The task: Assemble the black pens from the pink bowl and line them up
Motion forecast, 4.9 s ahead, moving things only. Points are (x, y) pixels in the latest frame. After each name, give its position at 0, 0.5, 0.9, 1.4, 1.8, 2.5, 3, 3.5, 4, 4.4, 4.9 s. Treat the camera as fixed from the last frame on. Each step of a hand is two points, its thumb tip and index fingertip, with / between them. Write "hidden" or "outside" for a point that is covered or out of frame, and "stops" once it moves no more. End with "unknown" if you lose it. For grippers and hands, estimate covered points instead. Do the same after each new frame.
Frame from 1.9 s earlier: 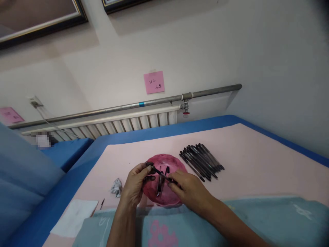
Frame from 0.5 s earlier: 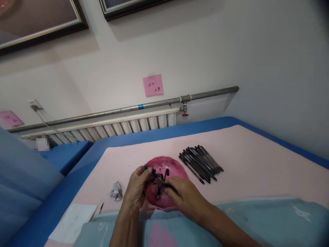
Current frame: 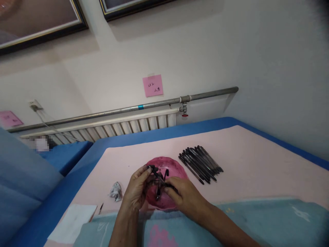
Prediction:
black pen: (166, 184) (166, 183) (172, 171) (173, 170) (173, 171) (173, 172) (173, 172) (175, 171) (191, 154) (182, 164) (177, 166)
black and clear pen cap: hidden hidden (161, 180) (161, 180) (161, 180) (161, 181) (155, 174) (140, 165) (105, 165) (113, 165) (129, 165)
left hand: (154, 168)/(153, 167) (153, 168)/(153, 168) (157, 174)/(157, 172) (156, 175)/(157, 174) (155, 176)/(157, 175) (158, 178)/(160, 181) (157, 176)/(156, 179) (145, 168)/(142, 165) (111, 165)/(110, 166) (114, 165)/(117, 166) (133, 165)/(134, 166)
right hand: (166, 187)/(167, 193) (168, 187)/(166, 192) (174, 175)/(174, 181) (175, 174)/(176, 182) (175, 174)/(176, 182) (175, 174)/(176, 182) (175, 175)/(175, 181) (175, 174)/(176, 179) (192, 158)/(188, 158) (184, 168)/(183, 171) (178, 171)/(177, 171)

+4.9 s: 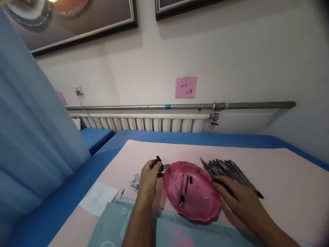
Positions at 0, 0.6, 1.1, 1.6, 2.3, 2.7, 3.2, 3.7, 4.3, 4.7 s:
black pen: (212, 176) (197, 190) (205, 189) (240, 183) hidden hidden hidden hidden hidden hidden
clear pen barrel: (181, 187) (181, 187) (181, 187) (181, 187) (176, 176) (173, 169) (185, 177) (185, 177) (184, 179) (183, 179)
thin ink refill: (187, 185) (187, 185) (187, 185) (187, 185) (187, 183) (187, 183) (218, 166) (220, 166) (218, 166) (217, 166)
black and clear pen cap: (159, 161) (173, 165) (189, 173) hidden hidden hidden hidden hidden hidden hidden
left hand: (163, 162)/(163, 164) (173, 164)/(172, 164) (195, 174)/(191, 174) (162, 165)/(162, 165) (183, 184)/(182, 187) (173, 174)/(174, 175) (188, 181)/(191, 176) (186, 182)/(191, 177) (188, 183)/(191, 178) (184, 182)/(189, 179)
right hand: (215, 183)/(211, 182) (206, 197)/(201, 201) (209, 196)/(205, 198) (241, 175)/(239, 177) (195, 186)/(192, 188) (193, 187)/(187, 183) (223, 163)/(224, 164) (226, 163)/(229, 163) (225, 164)/(228, 163) (223, 164)/(225, 164)

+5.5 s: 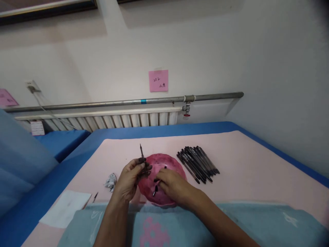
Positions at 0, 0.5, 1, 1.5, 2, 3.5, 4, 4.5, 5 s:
clear pen barrel: (144, 163) (142, 162) (143, 163) (144, 164) (144, 164) (141, 164) (150, 171) (158, 169) (158, 168)
thin ink refill: (142, 152) (133, 156) (134, 155) (135, 156) (135, 156) (136, 152) (150, 158) (162, 159) hidden
black pen end plug: (156, 188) (156, 172) (157, 171) (157, 172) (157, 175) (147, 177) (151, 187) hidden hidden
black pen grip sleeve: hidden hidden hidden hidden hidden (165, 169) (167, 160) (170, 149) (164, 156)
left hand: (146, 164)/(145, 161) (144, 161)/(141, 160) (146, 161)/(143, 161) (147, 162)/(144, 162) (148, 162)/(144, 162) (143, 160)/(143, 160) (153, 167)/(152, 167) (158, 170)/(160, 170) (159, 170)/(160, 172)
right hand: (161, 182)/(156, 184) (158, 174)/(155, 177) (159, 172)/(155, 174) (159, 171)/(160, 177) (157, 171)/(158, 178) (167, 166)/(161, 165) (169, 170)/(164, 173) (172, 148)/(171, 145) (166, 154)/(167, 150)

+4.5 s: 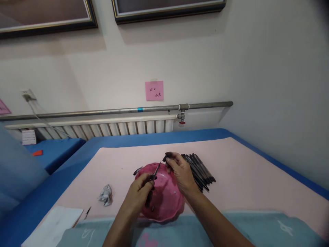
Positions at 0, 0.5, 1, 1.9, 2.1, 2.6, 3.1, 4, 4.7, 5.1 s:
clear pen barrel: (153, 179) (154, 179) (152, 178) (146, 177) (152, 182) (154, 181) (154, 180) stops
black pen grip sleeve: (165, 158) (160, 166) (155, 169) (149, 167) (157, 173) stops
silver pen tip cone: (153, 208) (153, 208) (153, 208) (161, 166) (163, 163) (161, 167) stops
right hand: (167, 157)/(166, 154) (161, 163)/(162, 159) (154, 171)/(154, 164) (161, 170)/(158, 167) (166, 161)/(166, 160) (163, 166)/(163, 164) (162, 166)/(162, 160) (161, 168)/(161, 166) (163, 167)/(162, 167) (163, 168)/(163, 168)

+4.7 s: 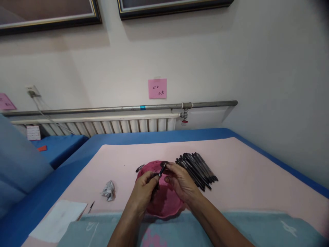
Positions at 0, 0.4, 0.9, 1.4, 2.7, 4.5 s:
clear pen barrel: (159, 176) (160, 177) (166, 180) (171, 173) (158, 178) hidden
black pen end plug: hidden hidden (162, 190) (169, 189) hidden hidden
black pen grip sleeve: (162, 169) (163, 170) (171, 170) (173, 160) hidden hidden
silver pen tip cone: (164, 165) (165, 165) (169, 160) (174, 154) hidden hidden
black and clear pen cap: (139, 168) (139, 168) (139, 168) (135, 159) (150, 169) hidden
left hand: (160, 175)/(159, 179) (161, 175)/(160, 181) (136, 163)/(139, 159) (137, 161)/(138, 160) (153, 174)/(154, 172) (107, 223)/(107, 218)
right hand: (166, 165)/(165, 165) (166, 165)/(167, 166) (171, 163)/(174, 168) (172, 162)/(168, 161) unknown

